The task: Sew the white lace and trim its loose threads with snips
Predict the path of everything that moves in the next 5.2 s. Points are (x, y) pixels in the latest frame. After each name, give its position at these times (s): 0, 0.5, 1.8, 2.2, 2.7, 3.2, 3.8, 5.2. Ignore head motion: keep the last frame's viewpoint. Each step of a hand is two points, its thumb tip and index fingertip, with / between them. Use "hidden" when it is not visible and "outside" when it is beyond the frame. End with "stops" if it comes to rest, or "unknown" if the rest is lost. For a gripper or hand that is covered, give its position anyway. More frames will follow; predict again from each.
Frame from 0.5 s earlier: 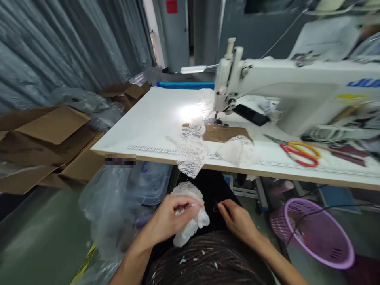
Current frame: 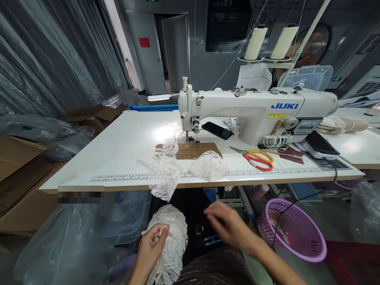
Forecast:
white lace piece: (209, 165) (215, 163) (165, 283) (168, 251) (169, 250) (168, 245) (168, 244) (168, 240)
left hand: (173, 226)/(170, 236) (173, 227)/(173, 229) (175, 229)/(177, 225) (173, 234)/(172, 238) (171, 246)/(170, 244) (169, 237)/(165, 236) (168, 234)/(160, 237) (167, 229)/(161, 218)
right hand: (212, 219)/(205, 217) (222, 162)/(225, 162) (165, 239)/(161, 246) (172, 238)/(177, 240) (174, 246)/(180, 244) (175, 238)/(179, 239) (175, 233)/(176, 227) (180, 227)/(179, 216)

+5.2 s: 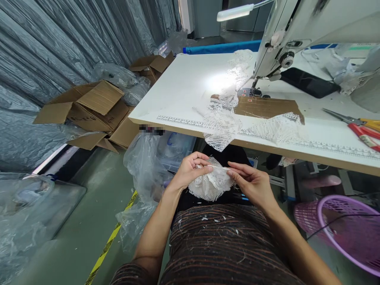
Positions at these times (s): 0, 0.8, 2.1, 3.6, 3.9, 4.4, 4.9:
white lace piece: (212, 179) (208, 178) (209, 180) (213, 181) (209, 186) (205, 183) (261, 152)
left hand: (216, 170)/(209, 162) (198, 180)/(195, 180) (204, 166)/(203, 169) (205, 189)/(207, 186) (167, 171)/(171, 165) (209, 171)/(211, 158) (249, 145)/(252, 138)
right hand: (228, 174)/(225, 166) (217, 166)/(215, 168) (220, 171)/(217, 170) (223, 175)/(221, 175) (205, 177)/(202, 177) (214, 180)/(208, 168) (292, 137)/(281, 137)

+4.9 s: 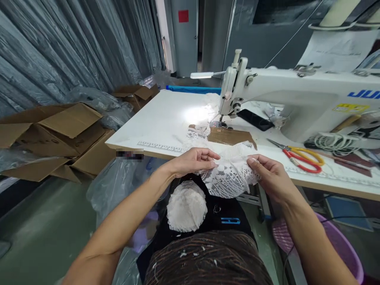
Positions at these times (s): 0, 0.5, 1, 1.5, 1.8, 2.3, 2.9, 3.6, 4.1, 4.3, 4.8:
white lace piece: (229, 174) (261, 210) (239, 224) (225, 214) (209, 210) (198, 209) (199, 208) (199, 208) (188, 216) (188, 210) (189, 207)
left hand: (219, 169)/(221, 163) (231, 154)/(233, 155) (253, 147)/(246, 147) (230, 192)/(217, 188) (205, 189)/(210, 196) (208, 208)/(205, 207) (204, 206)/(197, 204) (205, 204)/(195, 191) (193, 205)/(188, 194) (185, 196)/(183, 187) (195, 185)/(187, 175)
right hand: (248, 161)/(242, 161) (256, 189)/(250, 195) (257, 216)/(245, 218) (236, 191)/(229, 195) (217, 196)/(217, 201) (212, 216)/(212, 218) (215, 208)/(212, 210) (215, 205)/(216, 207) (199, 207)/(197, 206) (200, 201)/(199, 198) (248, 167)/(244, 163)

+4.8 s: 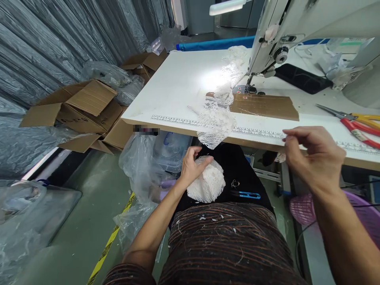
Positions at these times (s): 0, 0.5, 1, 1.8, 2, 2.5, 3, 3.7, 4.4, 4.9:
blue thread snips: (246, 195) (243, 194) (251, 191) (227, 172) (229, 174) (237, 176) (236, 173) (213, 161) (292, 130) (354, 108)
white lace piece: (215, 129) (215, 130) (203, 138) (201, 178) (204, 183) (207, 180) (209, 181) (206, 182) (210, 179) (246, 105)
chain of white lace pieces: (226, 84) (226, 84) (221, 89) (216, 96) stops
left hand: (212, 160)/(204, 150) (215, 150)/(213, 152) (209, 156)/(205, 168) (217, 201)/(217, 207) (215, 176)/(215, 164) (211, 170)/(211, 170) (215, 170)/(215, 169) (212, 167)/(212, 169) (231, 165)/(231, 169) (268, 86)/(264, 89)
right hand: (285, 142)/(279, 137) (249, 202)/(243, 199) (249, 194)/(250, 195) (213, 174)/(215, 178) (215, 177)/(214, 180) (221, 180)/(221, 180) (223, 175)/(222, 176) (217, 162)/(217, 172) (288, 131)/(284, 131) (266, 100)/(262, 104)

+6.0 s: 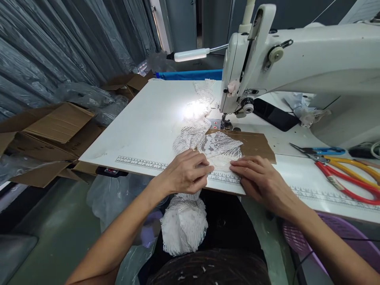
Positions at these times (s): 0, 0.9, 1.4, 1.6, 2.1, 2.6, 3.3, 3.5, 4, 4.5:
blue thread snips: (325, 151) (325, 151) (325, 151) (325, 151) (323, 153) (232, 206) (201, 262) (202, 248) (189, 233) (193, 235)
white lace piece: (220, 153) (220, 154) (213, 169) (207, 256) (184, 252) (180, 244) hidden hidden hidden hidden
white lace piece: (187, 190) (187, 190) (187, 190) (187, 190) (187, 190) (185, 192) (176, 268) (177, 258) (176, 246) (176, 244)
chain of white lace pieces: (194, 127) (194, 127) (194, 127) (194, 127) (194, 127) (194, 127) (193, 150) (195, 148) (195, 144) (195, 144)
left hand: (204, 174)/(214, 171) (213, 189)/(214, 173) (212, 196)/(212, 197) (204, 248)/(203, 249) (188, 251)/(192, 249) (189, 203)/(188, 202) (180, 265)/(185, 245) (185, 244)/(184, 241) (185, 239)/(188, 236) (185, 238)/(185, 241)
right hand: (241, 177)/(227, 169) (242, 176)/(228, 170) (229, 200)/(224, 189) (235, 234)/(226, 226) (308, 154)/(314, 152) (223, 207)/(223, 205) (190, 266)/(184, 264) (194, 252)/(189, 248) (190, 230)/(194, 247) (188, 229)/(194, 242)

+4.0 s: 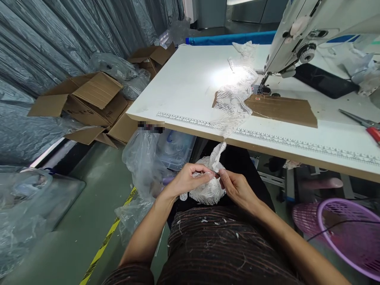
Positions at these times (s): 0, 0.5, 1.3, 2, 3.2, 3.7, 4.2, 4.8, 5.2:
blue thread snips: (217, 176) (221, 177) (227, 179) (260, 168) (232, 182) (230, 182) (229, 187) stops
white lace piece: (205, 184) (205, 183) (207, 185) (244, 170) (213, 185) (210, 185) (208, 186) (210, 189) (209, 184)
left hand: (215, 177)/(215, 178) (216, 176)/(214, 180) (219, 176)/(219, 175) (200, 180)/(203, 160) (220, 185)/(213, 183) (212, 181)/(208, 163) (210, 184)/(209, 166) (208, 185)/(207, 169) (210, 185)/(206, 181)
right hand: (219, 173)/(219, 188) (217, 173)/(219, 185) (218, 182)/(219, 184) (251, 167)/(247, 167) (219, 187)/(214, 181) (219, 181)/(211, 179) (216, 192)/(211, 191) (215, 189)/(212, 185) (219, 188)/(215, 185)

